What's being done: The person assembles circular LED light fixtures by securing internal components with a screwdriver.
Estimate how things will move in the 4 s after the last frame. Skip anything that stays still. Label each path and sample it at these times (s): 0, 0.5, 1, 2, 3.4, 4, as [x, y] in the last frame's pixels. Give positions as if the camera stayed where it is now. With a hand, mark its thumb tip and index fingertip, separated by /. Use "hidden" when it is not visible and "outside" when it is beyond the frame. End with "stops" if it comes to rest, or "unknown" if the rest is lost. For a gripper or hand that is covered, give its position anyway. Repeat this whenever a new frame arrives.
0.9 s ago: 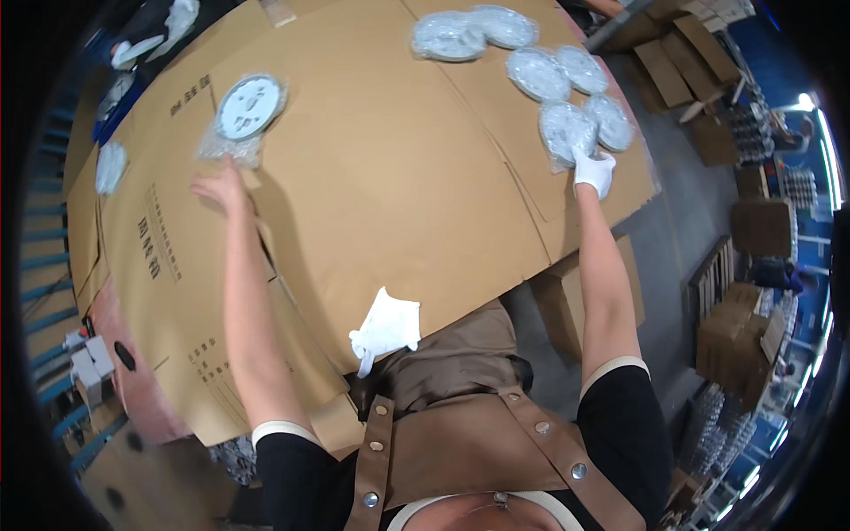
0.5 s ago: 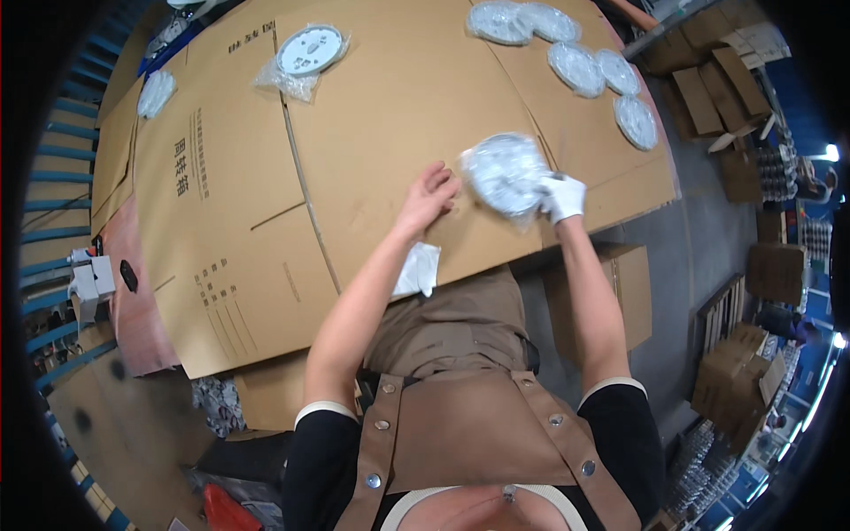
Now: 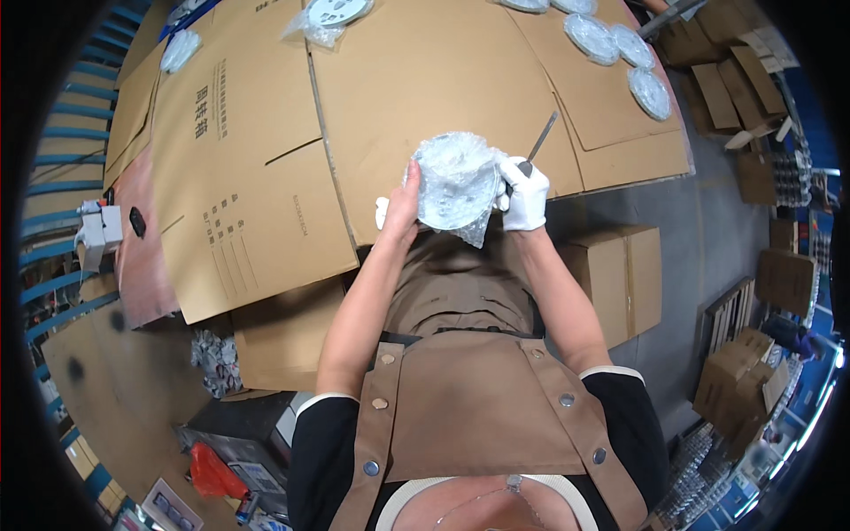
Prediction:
round metal fixture plate: [456, 179] [439, 174] [430, 185] [415, 205] [430, 188] [418, 189]
clear bubble wrap bag: [457, 187] [438, 190] [425, 205] [363, 186] [391, 151] [391, 151]
slim metal hand tool with dark handle: [539, 143] [454, 244] [483, 164] [477, 190] [460, 196] [459, 202]
left hand: [415, 161]/[432, 173] [412, 172]/[433, 172] [380, 173]/[408, 187] [395, 197]/[391, 191] [422, 170]/[409, 163] [407, 173]/[394, 165]
right hand: [501, 164]/[501, 169] [436, 241]/[437, 237] [467, 186]/[475, 185] [467, 215]/[475, 204] [481, 205]/[474, 200] [489, 208]/[475, 199]

